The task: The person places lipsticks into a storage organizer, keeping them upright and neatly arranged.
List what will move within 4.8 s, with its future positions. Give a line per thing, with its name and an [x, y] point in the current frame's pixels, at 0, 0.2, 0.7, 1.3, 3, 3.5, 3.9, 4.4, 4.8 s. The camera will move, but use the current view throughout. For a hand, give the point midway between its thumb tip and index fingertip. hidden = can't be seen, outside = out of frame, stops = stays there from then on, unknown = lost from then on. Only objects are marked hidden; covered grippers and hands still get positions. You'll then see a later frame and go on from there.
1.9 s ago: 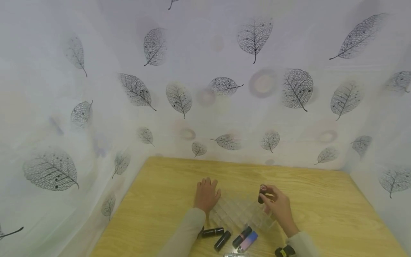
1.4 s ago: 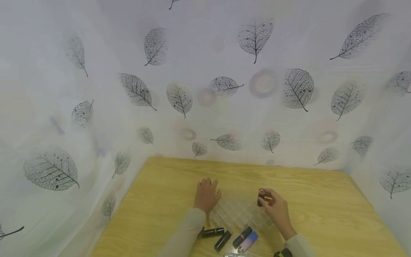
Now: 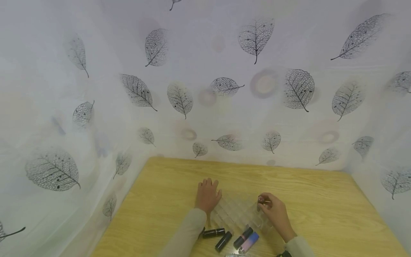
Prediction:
right hand: [259, 202] [259, 202] [260, 201] [260, 200] [234, 251] unknown

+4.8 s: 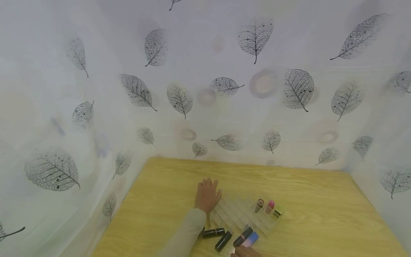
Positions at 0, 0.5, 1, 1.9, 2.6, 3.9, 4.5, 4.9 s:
silver lipstick: hidden [229, 254] [235, 235] [245, 201] [253, 191] [255, 192] [258, 193] [257, 199]
left hand: [218, 188] [218, 187] [218, 188] [217, 188] [217, 187] [255, 202] [254, 202] [250, 199]
right hand: outside outside [237, 238] [247, 205] [253, 194] [254, 195] [256, 196] [260, 200]

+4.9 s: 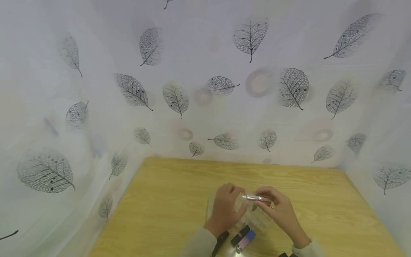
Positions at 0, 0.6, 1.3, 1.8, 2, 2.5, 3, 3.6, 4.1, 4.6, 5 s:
silver lipstick: [254, 198] [253, 198] [257, 197] [262, 197] [264, 197] [268, 197] [268, 200] [266, 200] [263, 200] stops
left hand: [246, 197] [252, 196] [242, 190] [218, 182] [214, 182] [213, 188] stops
right hand: [256, 198] [253, 200] [254, 199] [260, 199] [261, 200] [268, 200] [267, 201] [265, 201] [263, 203] stops

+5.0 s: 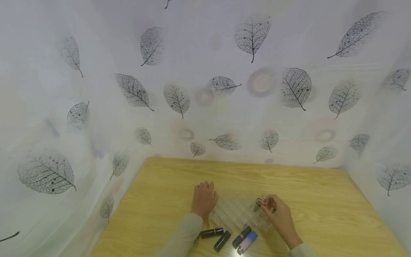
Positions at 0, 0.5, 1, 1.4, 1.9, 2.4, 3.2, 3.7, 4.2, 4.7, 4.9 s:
right hand: [263, 205] [264, 204] [264, 203] [265, 202] [262, 206] [251, 224] [243, 247] [242, 251] stops

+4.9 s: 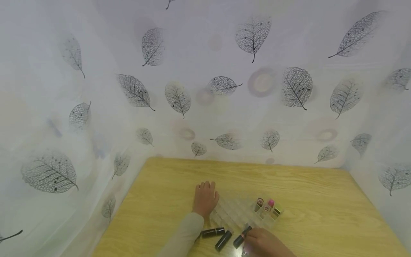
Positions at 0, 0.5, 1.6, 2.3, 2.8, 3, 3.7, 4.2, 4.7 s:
pink and blue gradient lipstick: [247, 248] [247, 248] [247, 249] [251, 232] [252, 214] [251, 211] [257, 204] [263, 200] [274, 203]
right hand: [242, 252] [244, 253] [245, 253] [250, 236] [249, 218] [249, 214] [253, 206] [262, 200] [273, 202]

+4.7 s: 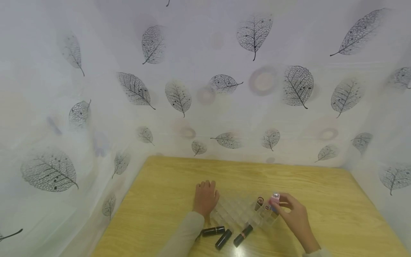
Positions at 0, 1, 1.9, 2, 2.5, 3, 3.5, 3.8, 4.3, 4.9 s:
pink and blue gradient lipstick: [274, 202] [276, 209] [274, 213] [274, 213] stops
right hand: [274, 201] [276, 208] [275, 212] [275, 212] [275, 214] [276, 213] [273, 212] [263, 215] [241, 232] [240, 240]

